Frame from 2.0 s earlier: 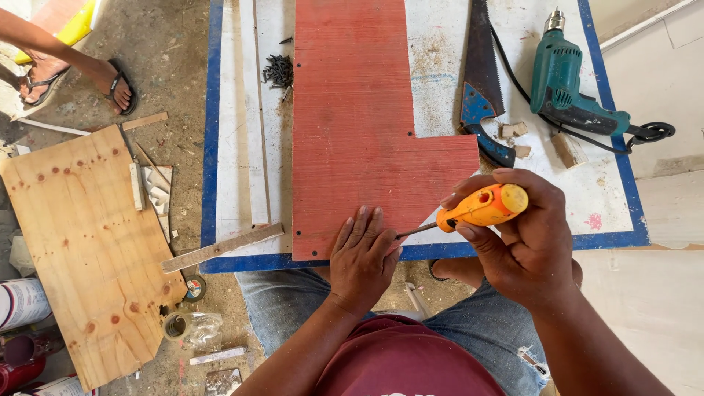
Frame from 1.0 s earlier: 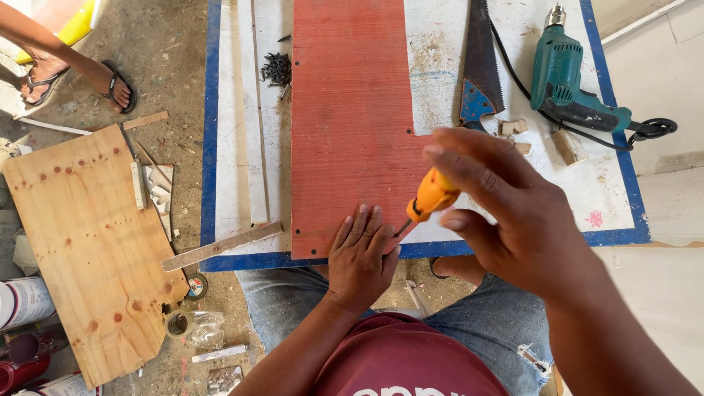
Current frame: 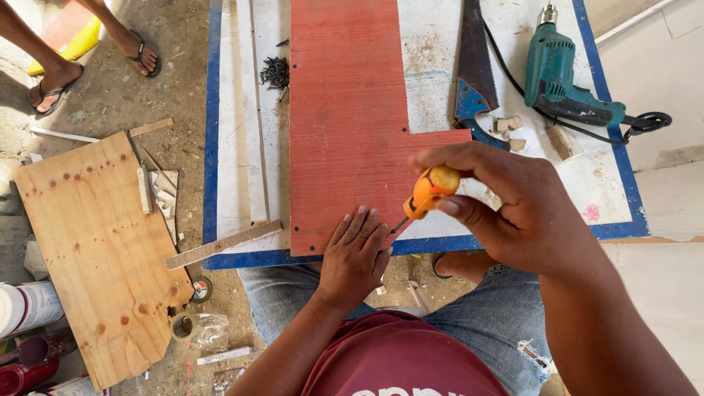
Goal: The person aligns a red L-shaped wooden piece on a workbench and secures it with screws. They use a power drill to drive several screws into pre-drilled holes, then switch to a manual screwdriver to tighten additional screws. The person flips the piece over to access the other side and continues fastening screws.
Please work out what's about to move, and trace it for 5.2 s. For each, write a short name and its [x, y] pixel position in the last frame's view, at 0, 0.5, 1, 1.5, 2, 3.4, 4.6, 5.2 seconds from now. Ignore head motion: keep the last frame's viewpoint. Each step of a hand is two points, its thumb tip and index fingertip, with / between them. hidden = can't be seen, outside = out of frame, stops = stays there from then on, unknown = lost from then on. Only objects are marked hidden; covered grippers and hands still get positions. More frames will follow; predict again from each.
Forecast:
orange-handled screwdriver: [427, 194] [435, 207] [442, 189] [427, 190] [429, 196] [422, 201] [442, 190] [423, 175]
left hand: [389, 246]/[386, 226] [394, 239]/[391, 228] [396, 234]/[389, 212] [402, 232]/[387, 223] [404, 229]/[397, 224] [391, 237]/[394, 222] [392, 240]/[397, 220] [399, 237]/[396, 219]
right hand: [436, 197]/[426, 161] [414, 233]/[447, 200] [422, 206]/[447, 167] [435, 200]/[427, 162] [417, 214]/[438, 183] [402, 224]/[435, 186] [414, 222]/[426, 178] [388, 207]/[435, 173]

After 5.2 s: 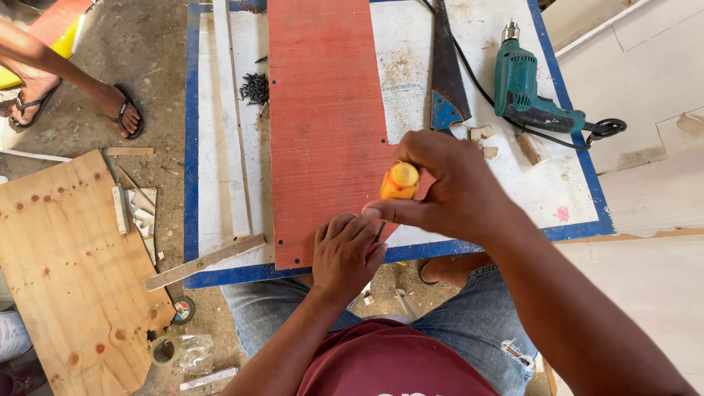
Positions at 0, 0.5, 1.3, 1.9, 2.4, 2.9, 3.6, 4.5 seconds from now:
orange-handled screwdriver: [398, 185] [395, 216] [471, 162] [463, 162] [463, 163] [464, 163] [464, 166] [458, 204]
left hand: [381, 246]/[378, 228] [380, 244]/[376, 235] [378, 250]/[377, 229] [378, 249]/[374, 230] [380, 249]/[375, 232] [378, 245]/[376, 232] [361, 262]/[374, 234] [297, 271]/[268, 260]
right hand: [367, 217]/[409, 182] [378, 234]/[368, 204] [450, 173]/[457, 154] [443, 178]/[448, 155] [445, 178]/[454, 156] [446, 177]/[455, 154] [449, 177]/[458, 155] [432, 207]/[437, 196]

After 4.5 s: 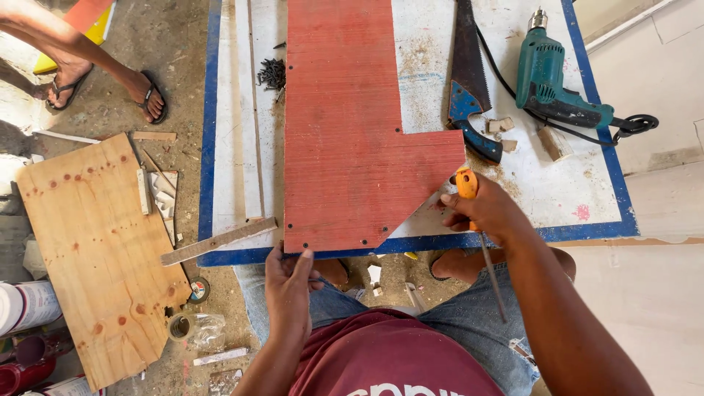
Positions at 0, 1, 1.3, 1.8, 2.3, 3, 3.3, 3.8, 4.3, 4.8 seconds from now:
orange-handled screwdriver: [470, 196] [448, 204] [435, 218] [430, 217] [432, 216] [435, 217] [434, 216] [435, 214] [439, 213] [438, 209]
red L-shaped wooden panel: [348, 132] [370, 112] [362, 121] stops
left hand: [305, 255]/[278, 243] [287, 218]/[294, 208] [327, 250]/[328, 208] [404, 227]/[377, 201] [400, 220]/[378, 197] [407, 220]/[388, 200] [400, 221]/[377, 199] [397, 218]/[380, 212] [398, 219]/[384, 214] [398, 218]/[394, 219]
right hand: [443, 198]/[449, 187] [468, 170]/[436, 172] [428, 203]/[418, 192] [407, 216]/[412, 207] [406, 212]/[414, 205] [411, 209]/[414, 202] [423, 199]/[414, 192] [420, 205]/[419, 198] [416, 206]/[419, 204] [416, 201]/[418, 204]

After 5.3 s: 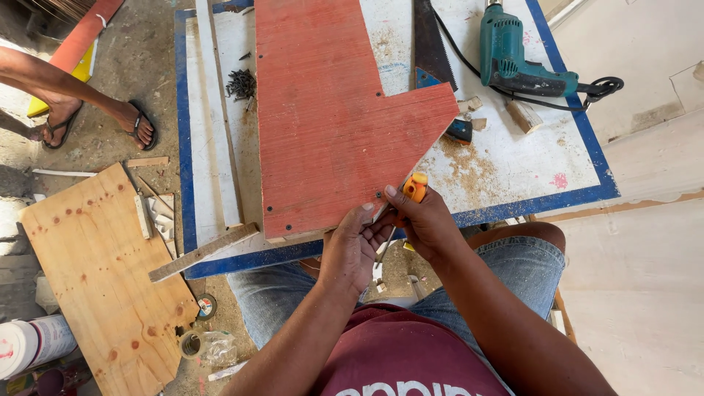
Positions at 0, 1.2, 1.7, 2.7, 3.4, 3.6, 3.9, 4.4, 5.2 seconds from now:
orange-handled screwdriver: [412, 191] [407, 191] [409, 190] [407, 193] [408, 194] [406, 194] [406, 193] [405, 196] [401, 201]
red L-shaped wooden panel: [327, 118] [323, 123] [323, 121] [323, 124] [323, 122] [322, 123] [321, 121] [323, 123] [323, 132]
left hand: [371, 204]/[367, 199] [372, 201]/[360, 207] [362, 196]/[365, 209] [366, 203]/[370, 204] [367, 205]/[358, 204] [366, 201]/[357, 202] [372, 208]/[359, 202] [367, 206]/[354, 204] [358, 215]/[359, 227]
right hand: [384, 189]/[388, 191] [378, 197]/[380, 194] [383, 198]/[383, 194] [378, 198]/[379, 196] [380, 197]/[380, 197] [380, 196]/[379, 197] [381, 196]/[379, 198] [377, 196]/[377, 200] [372, 202]/[380, 202]

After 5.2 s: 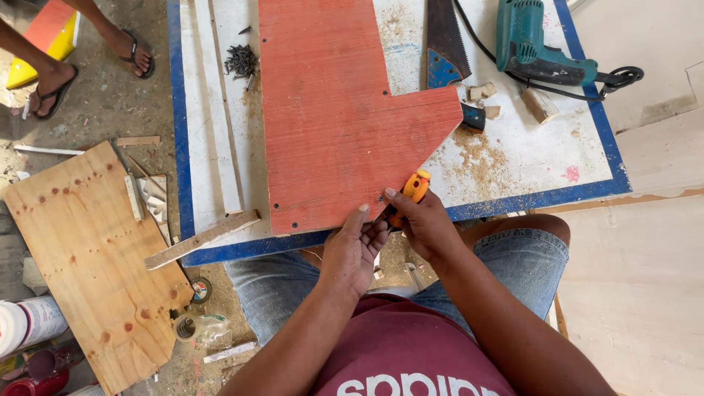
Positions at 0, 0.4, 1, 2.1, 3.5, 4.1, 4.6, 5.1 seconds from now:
orange-handled screwdriver: [412, 191] [423, 205] [417, 202] [434, 191] [366, 151] [380, 150] [374, 161] [362, 166]
red L-shaped wooden panel: [332, 116] [334, 119] [331, 123] stops
left hand: [367, 205]/[367, 217] [367, 207]/[370, 217] [367, 230]/[363, 199] [371, 218]/[366, 196] [375, 213]/[370, 197] stops
right hand: [382, 192]/[389, 191] [391, 191]/[400, 198] [388, 193]/[398, 199] [413, 154]/[407, 160] [357, 176]/[374, 104] [407, 138]/[386, 118] [389, 124]/[369, 122] [368, 143]/[363, 174]

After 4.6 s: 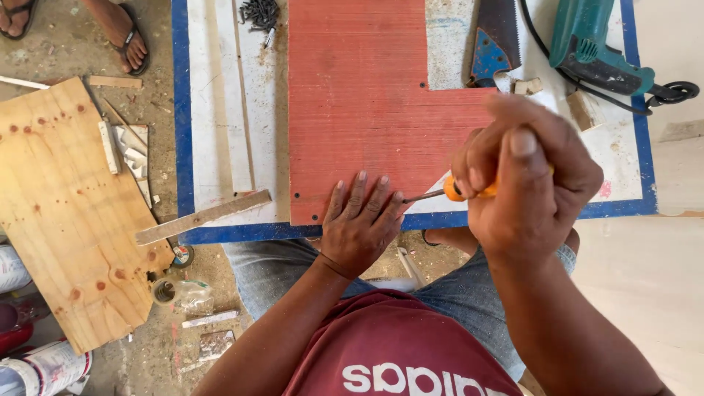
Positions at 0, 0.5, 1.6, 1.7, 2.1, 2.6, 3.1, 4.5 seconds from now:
orange-handled screwdriver: [468, 188] [464, 199] [503, 220] [508, 213] [508, 198] [529, 191] [498, 187] [477, 178]
right hand: [503, 148]/[467, 137] [501, 182]/[448, 201] [468, 252]/[419, 248] [482, 255]/[422, 246] [476, 221]/[432, 217] [505, 203]/[450, 201] [503, 172]/[485, 170] [498, 94]/[472, 70]

